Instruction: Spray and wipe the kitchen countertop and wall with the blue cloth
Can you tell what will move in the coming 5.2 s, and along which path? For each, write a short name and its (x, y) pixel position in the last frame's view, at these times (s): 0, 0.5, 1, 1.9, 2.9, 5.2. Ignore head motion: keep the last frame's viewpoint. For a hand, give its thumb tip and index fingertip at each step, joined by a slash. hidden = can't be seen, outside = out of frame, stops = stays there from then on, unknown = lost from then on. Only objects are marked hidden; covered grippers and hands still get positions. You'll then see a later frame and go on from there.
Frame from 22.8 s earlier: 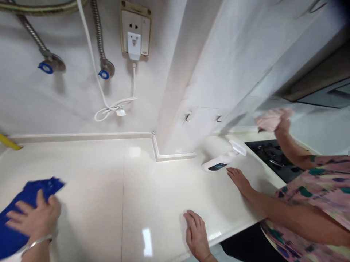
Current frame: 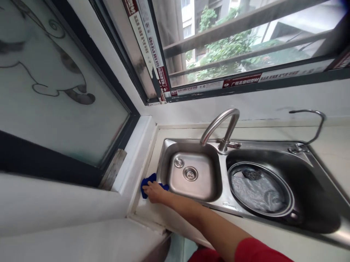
blue cloth: (152, 186) (170, 208) (223, 216) outside (324, 234) (340, 149)
right hand: (149, 200)/(148, 198) (173, 225)/(171, 224) (224, 237)/(219, 231) outside/(349, 249) (302, 246)/(287, 225) (324, 160)/(313, 154)

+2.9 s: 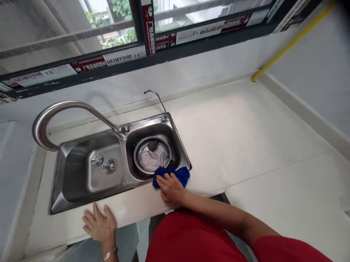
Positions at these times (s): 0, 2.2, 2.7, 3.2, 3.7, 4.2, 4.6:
blue cloth: (171, 177) (178, 119) (175, 105) (178, 106) (183, 138) (143, 170) (119, 186)
right hand: (161, 192)/(157, 182) (174, 128)/(171, 125) (170, 111)/(168, 108) (170, 111)/(170, 105) (177, 149)/(171, 143) (144, 161)/(140, 163) (116, 181)/(118, 179)

